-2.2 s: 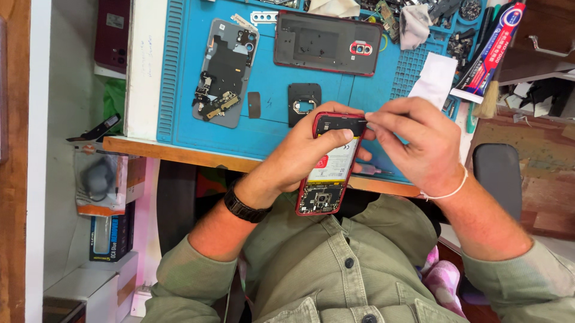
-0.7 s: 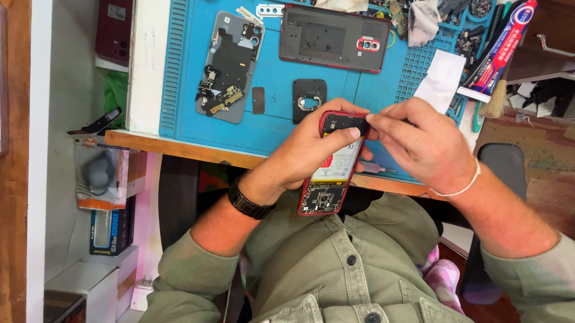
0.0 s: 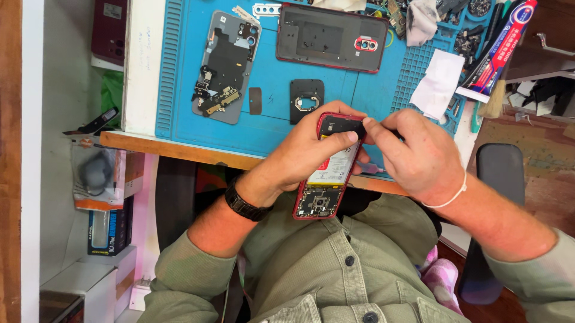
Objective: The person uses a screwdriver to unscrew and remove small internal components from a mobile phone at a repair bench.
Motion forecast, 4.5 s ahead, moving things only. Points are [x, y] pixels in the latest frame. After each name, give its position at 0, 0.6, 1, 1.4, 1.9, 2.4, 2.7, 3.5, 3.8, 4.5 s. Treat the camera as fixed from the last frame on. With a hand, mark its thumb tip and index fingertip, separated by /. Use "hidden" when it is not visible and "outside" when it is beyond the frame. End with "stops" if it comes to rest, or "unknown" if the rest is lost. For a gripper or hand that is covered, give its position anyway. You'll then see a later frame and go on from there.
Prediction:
left hand: [356, 136]/[365, 123] [355, 138]/[363, 124] [353, 139]/[362, 123] [349, 138]/[359, 124] [351, 141]/[362, 127] [349, 141]/[362, 128] [348, 144]/[363, 132] [347, 144]/[366, 135] stops
right hand: [380, 134]/[368, 121] [373, 133]/[366, 122] [377, 134]/[367, 121] [376, 130]/[365, 120] [384, 137]/[367, 124] [380, 142]/[369, 121] [383, 146]/[369, 127] [381, 145]/[373, 130] [385, 140]/[384, 131] [382, 143]/[380, 132]

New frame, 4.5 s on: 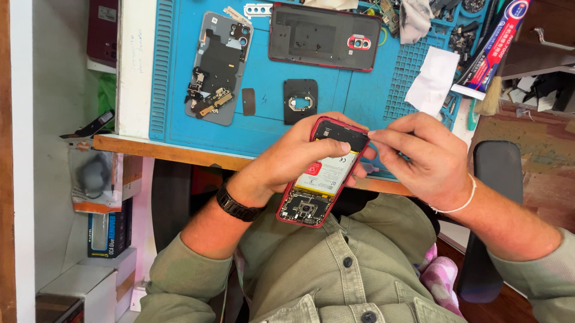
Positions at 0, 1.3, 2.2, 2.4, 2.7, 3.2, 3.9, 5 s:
small dark pry card: hidden [426, 163] [430, 170] [402, 158] [378, 131] [372, 130] hidden [382, 129]
left hand: [346, 147]/[365, 135] [339, 144]/[361, 123] [348, 146]/[364, 126] stops
right hand: [379, 142]/[377, 132] [425, 115]/[417, 105] [427, 176]/[433, 160] [405, 166]/[406, 155] [384, 141]/[385, 124] [379, 138]/[376, 123] [372, 142]/[370, 130] [380, 136]/[381, 122]

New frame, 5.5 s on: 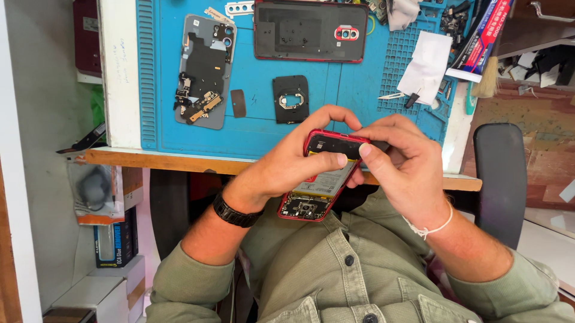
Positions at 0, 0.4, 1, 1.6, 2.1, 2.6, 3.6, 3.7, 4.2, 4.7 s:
opened red phone: [322, 176] [323, 176] [324, 178] [324, 179] [325, 177] [324, 177] [323, 176] [323, 173] [320, 158] [324, 161]
small dark pry card: [379, 146] [381, 148] [384, 153] [384, 154] [384, 153] [385, 153] [383, 153] [386, 145] [400, 103] [400, 103]
left hand: [345, 162]/[357, 129] [347, 164]/[359, 134] [348, 167]/[359, 137] [349, 166]/[358, 141] [349, 163]/[354, 141] [349, 163]/[355, 141] [348, 160]/[352, 139] [342, 150]/[346, 130] [327, 123]/[348, 99] [337, 133]/[356, 105]
right hand: [364, 148]/[360, 137] [366, 149]/[360, 141] [365, 151]/[362, 148] [366, 151]/[364, 148] [367, 148]/[367, 143] [367, 147]/[367, 144] [371, 148]/[370, 142] [376, 135]/[372, 129] [372, 162]/[367, 152] [405, 144]/[407, 122]

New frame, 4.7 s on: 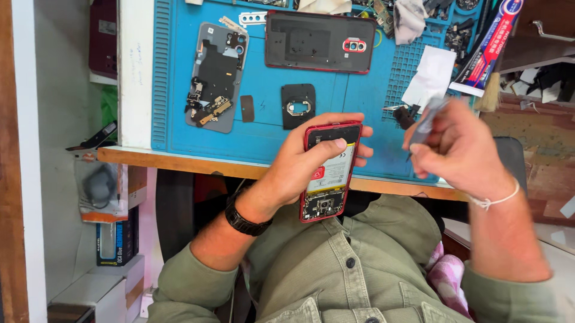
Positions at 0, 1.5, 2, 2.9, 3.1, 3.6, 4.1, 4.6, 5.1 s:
opened red phone: [329, 171] [330, 175] [330, 174] [327, 178] [325, 177] [323, 173] [290, 141] [306, 171] [251, 140]
silver precision screwdriver: [426, 126] [397, 167] [395, 165] [417, 126] [425, 79] [437, 78] stops
black motherboard cover with camera cutout: [298, 106] [298, 106] [298, 106] [298, 106] [298, 106] [298, 106] [298, 106] [298, 106] [290, 88]
left hand: [342, 144]/[361, 117] [348, 149]/[363, 121] [347, 149]/[364, 121] [338, 140]/[363, 119] [334, 134]/[362, 117] [330, 120]/[364, 119] [235, 99]/[270, 67] [277, 152]/[309, 140] [239, 130]/[258, 89]
right hand: [408, 156]/[411, 135] [369, 156]/[379, 141] [369, 154]/[379, 139] [408, 116]/[411, 101] [431, 89]/[413, 67] [356, 128]/[369, 103] [324, 180]/[324, 143] [324, 114]/[311, 114] [300, 125]/[299, 85]

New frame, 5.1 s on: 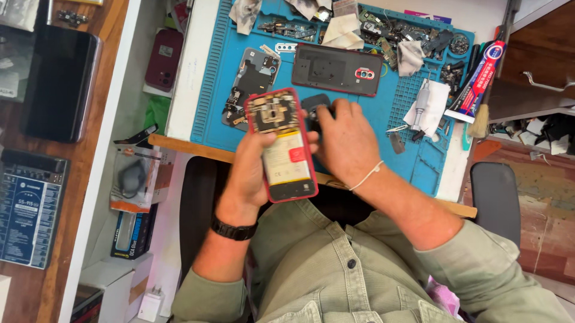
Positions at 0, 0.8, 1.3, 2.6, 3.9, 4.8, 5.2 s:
opened red phone: [281, 145] [342, 151] [343, 155] [346, 155] [349, 168] stops
black motherboard cover with camera cutout: [315, 109] [382, 113] [354, 123] [358, 125] [361, 139] stops
left hand: [274, 135]/[291, 107] [327, 118]/[355, 123] [330, 117]/[355, 125] [334, 118]/[358, 127] [339, 126]/[359, 136] stops
right hand: [319, 143]/[321, 110] [399, 129]/[391, 112] [358, 150]/[359, 132] [361, 152]/[371, 140] [378, 153]/[381, 138] [389, 145]/[375, 144] [381, 147]/[372, 148]

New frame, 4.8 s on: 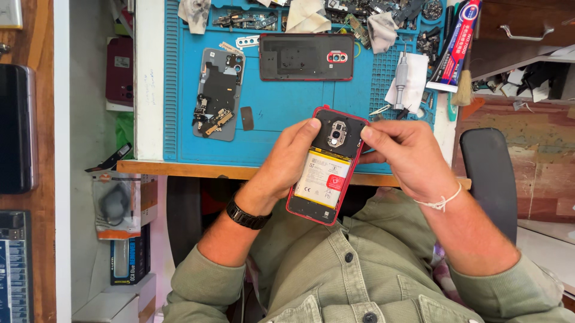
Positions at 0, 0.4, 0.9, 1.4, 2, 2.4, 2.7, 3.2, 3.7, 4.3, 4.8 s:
opened red phone: [327, 166] [325, 165] [328, 164] [333, 157] [310, 127] [311, 130] [298, 134] stops
silver precision screwdriver: [401, 76] [401, 76] [401, 76] [401, 76] [401, 76] [404, 84] [434, 17] [329, 25] [322, 20] [373, 56] [369, 61]
black motherboard cover with camera cutout: [337, 134] [335, 133] [336, 131] [344, 121] [340, 121] [335, 127] [320, 132] stops
left hand: [314, 121]/[338, 127] [313, 120]/[336, 126] [314, 122]/[337, 127] [318, 122]/[337, 110] [324, 105]/[330, 88] [310, 119]/[335, 101] [311, 130]/[325, 103] [317, 149]/[315, 108] [322, 151]/[317, 107] [322, 161]/[327, 120] [323, 162]/[327, 121]
right hand: [368, 131]/[354, 131] [360, 134]/[352, 135] [353, 147]/[351, 135] [374, 131]/[370, 119] [420, 93]/[412, 80] [423, 83]/[401, 70] [409, 34]/[422, 18] [322, 42]/outside [318, 37]/outside [374, 57]/[379, 49] [367, 74]/[408, 32]

